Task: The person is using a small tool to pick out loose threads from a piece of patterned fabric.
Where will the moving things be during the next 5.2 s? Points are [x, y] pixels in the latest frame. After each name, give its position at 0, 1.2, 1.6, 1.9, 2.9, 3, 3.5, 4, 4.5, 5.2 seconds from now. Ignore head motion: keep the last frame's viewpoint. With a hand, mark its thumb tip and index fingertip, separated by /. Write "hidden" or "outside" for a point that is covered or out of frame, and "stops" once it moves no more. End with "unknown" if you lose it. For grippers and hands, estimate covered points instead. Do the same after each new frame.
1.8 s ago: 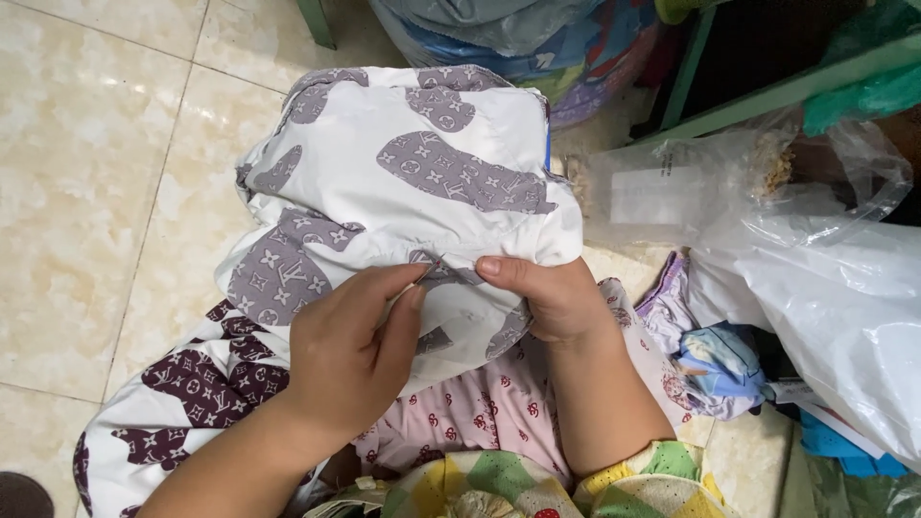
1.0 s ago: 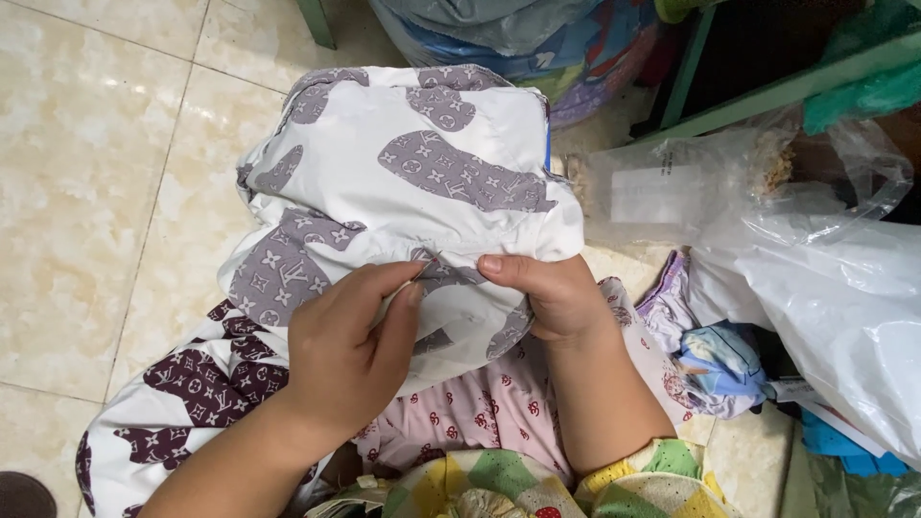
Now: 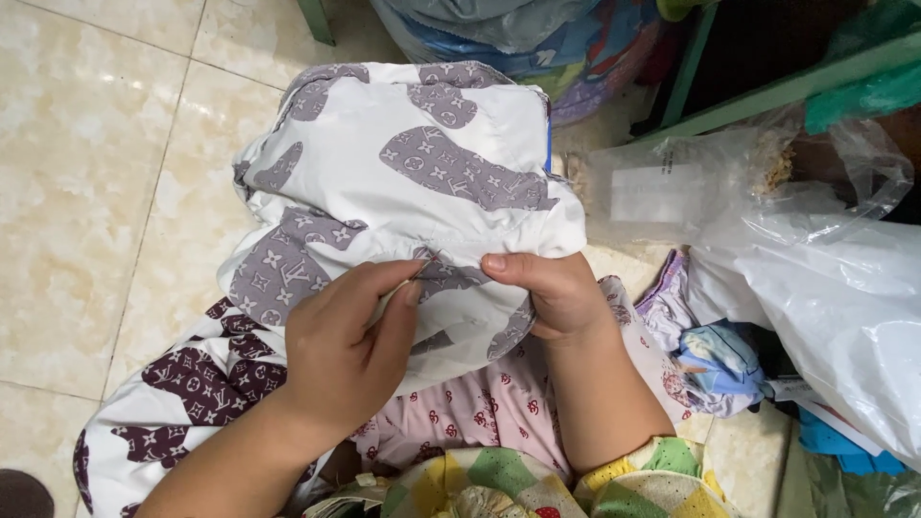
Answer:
small white seam ripper: [406, 282] [398, 283] [339, 238] [378, 250] [401, 259] stops
left hand: [406, 289]/[413, 265] [401, 292]/[408, 264] [359, 234]/[364, 214] [397, 237]/[404, 224] [399, 264]/[410, 243] stops
right hand: [493, 275]/[487, 194] [491, 281]/[481, 202] [492, 256]/[485, 222] [431, 247]/[455, 189] [446, 236]/[451, 197] stops

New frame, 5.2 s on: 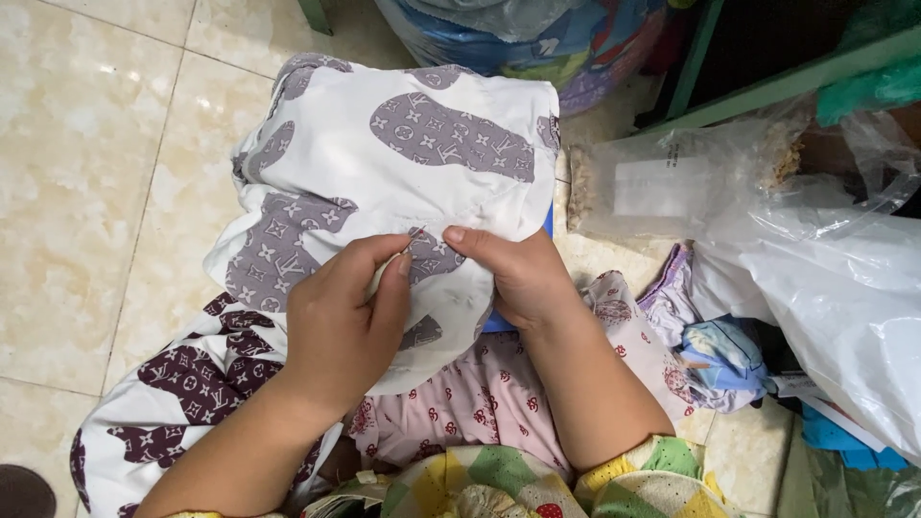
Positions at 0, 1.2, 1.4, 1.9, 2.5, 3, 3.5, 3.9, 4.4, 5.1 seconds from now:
small white seam ripper: [399, 255] [396, 257] [398, 256] [397, 254] [394, 260] [394, 259] [377, 289] [393, 262] [392, 262] [382, 265]
left hand: [396, 259]/[407, 241] [395, 261]/[406, 240] [396, 259]/[407, 241] [392, 259]/[406, 238] [392, 263]/[406, 242] [390, 263]/[404, 245] [368, 297]/[373, 274] [395, 271]/[398, 247] [393, 272]/[397, 245] [381, 263]/[396, 243]
right hand: [445, 234]/[454, 190] [448, 229]/[454, 188] [447, 230]/[453, 191] [447, 233]/[453, 191] [452, 235]/[456, 191] [452, 236]/[456, 192] [464, 246]/[461, 188] [472, 243]/[462, 210] [469, 245]/[461, 200] [472, 245]/[464, 208]

